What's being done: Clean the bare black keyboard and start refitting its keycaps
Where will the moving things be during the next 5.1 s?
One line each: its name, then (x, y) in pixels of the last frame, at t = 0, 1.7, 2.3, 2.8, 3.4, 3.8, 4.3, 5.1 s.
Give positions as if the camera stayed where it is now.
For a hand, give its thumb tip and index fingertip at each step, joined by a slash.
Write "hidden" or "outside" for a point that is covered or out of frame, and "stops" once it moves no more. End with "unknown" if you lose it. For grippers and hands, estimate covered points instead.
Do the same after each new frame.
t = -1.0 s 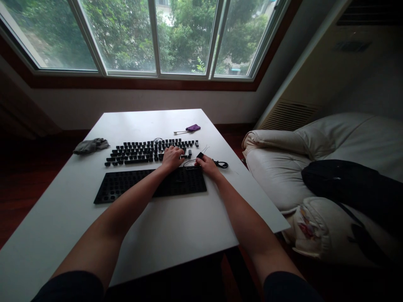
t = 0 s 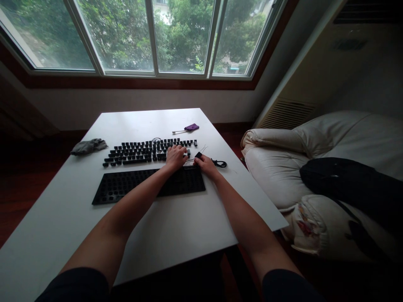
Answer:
wire keycap puller with black handle: (200, 154) (194, 147) (194, 146) (204, 146) (205, 136) (194, 139) (190, 134) (190, 134)
left hand: (187, 156)/(186, 155) (109, 174)/(115, 171) (110, 168)/(114, 168) (110, 169)/(115, 168) (113, 169)/(117, 168) (113, 168)/(116, 168) (86, 159)/(86, 157) (90, 157)/(77, 148)
right hand: (195, 159)/(195, 161) (196, 149)/(197, 152) (197, 149)/(198, 149) (199, 150)/(201, 149) (203, 149)/(205, 141) (201, 144)/(201, 141) (197, 143)/(196, 141) (197, 150)/(195, 150)

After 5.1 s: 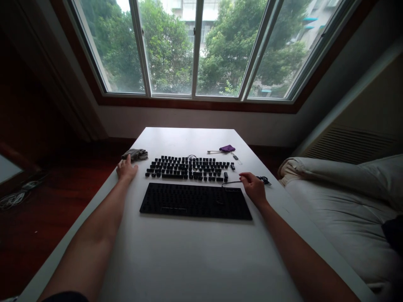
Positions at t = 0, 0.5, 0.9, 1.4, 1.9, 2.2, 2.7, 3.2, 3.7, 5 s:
gray cleaning cloth: (135, 154) (135, 152) (131, 163) (173, 183) (174, 185) (180, 185) (188, 171) (185, 173) (190, 178) (161, 194)
left hand: (138, 164)/(129, 155) (137, 162)/(132, 154) (125, 161)/(125, 157) (163, 164)/(168, 167) (177, 173)/(177, 169) (179, 173)/(179, 165) (178, 170)/(178, 165) (180, 174)/(181, 161) (182, 177)/(184, 171) (149, 190)/(151, 181)
right hand: (242, 176)/(239, 175) (240, 177)/(238, 176) (242, 176)/(239, 176) (199, 182)/(196, 174) (183, 183)/(185, 177) (186, 182)/(186, 176) (193, 174)/(192, 167) (186, 187)/(188, 165) (197, 174)/(198, 176) (157, 186)/(152, 186)

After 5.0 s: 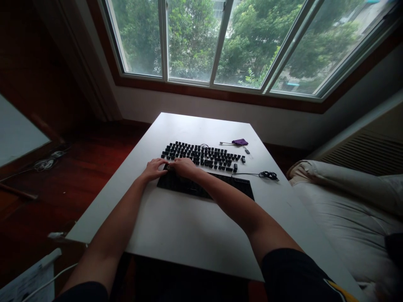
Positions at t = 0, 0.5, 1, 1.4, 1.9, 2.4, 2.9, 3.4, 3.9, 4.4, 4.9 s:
gray cleaning cloth: (179, 174) (182, 175) (190, 182) (223, 184) (176, 177) (199, 181) (201, 184) (175, 180) (220, 189) (235, 195) (228, 194)
right hand: (175, 168)/(170, 167) (179, 165)/(177, 164) (184, 170)/(181, 171) (212, 174)/(208, 172) (173, 169)/(167, 166) (194, 173)/(188, 173) (195, 174)/(194, 172) (170, 168)/(167, 165) (210, 178)/(207, 177) (221, 181)/(219, 180) (219, 183)/(214, 180)

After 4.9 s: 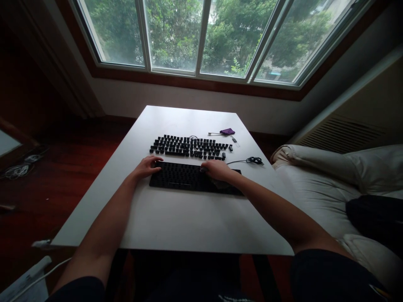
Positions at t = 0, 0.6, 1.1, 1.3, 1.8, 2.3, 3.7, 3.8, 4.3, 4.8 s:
gray cleaning cloth: (217, 181) (232, 182) (227, 178) (238, 188) (255, 184) (246, 177) (190, 173) (191, 174) (181, 169) (170, 171)
left hand: (161, 168)/(163, 161) (161, 167)/(164, 161) (162, 167)/(164, 161) (162, 168)/(165, 162) (167, 167)/(170, 163) (169, 165)/(170, 165) (164, 160)/(163, 160) (165, 160)/(163, 160) (161, 165)/(164, 158) (161, 171)/(165, 159)
right hand: (209, 171)/(204, 169) (222, 169)/(218, 166) (222, 171)/(218, 168) (227, 178)/(220, 176) (243, 173)/(237, 170) (242, 171)/(237, 166) (190, 169)/(186, 168) (191, 169)/(186, 168) (173, 164)/(172, 160) (163, 166)/(156, 160)

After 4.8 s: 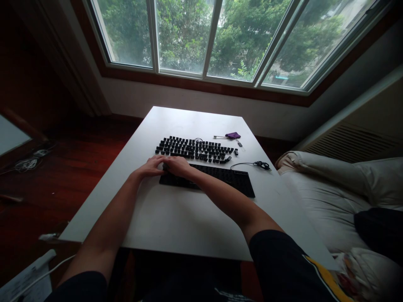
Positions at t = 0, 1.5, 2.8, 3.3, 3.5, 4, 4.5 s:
gray cleaning cloth: (174, 173) (195, 174) (202, 177) (227, 181) (228, 179) (211, 181) (223, 180)
right hand: (168, 168)/(161, 161) (192, 170)/(186, 170) (197, 171)/(190, 171) (223, 175)/(216, 175) (223, 174)/(216, 174) (201, 173)/(200, 168) (216, 174)/(214, 171)

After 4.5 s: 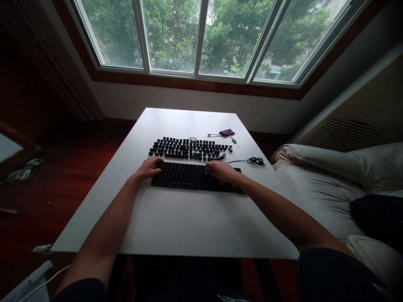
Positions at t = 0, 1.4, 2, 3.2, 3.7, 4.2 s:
gray cleaning cloth: (218, 178) (223, 176) (240, 178) (250, 181) (218, 174) (176, 175)
right hand: (210, 173)/(209, 170) (220, 174)/(213, 173) (232, 178)/(228, 175) (238, 179)/(237, 177) (208, 169)/(205, 166) (168, 171)/(165, 167)

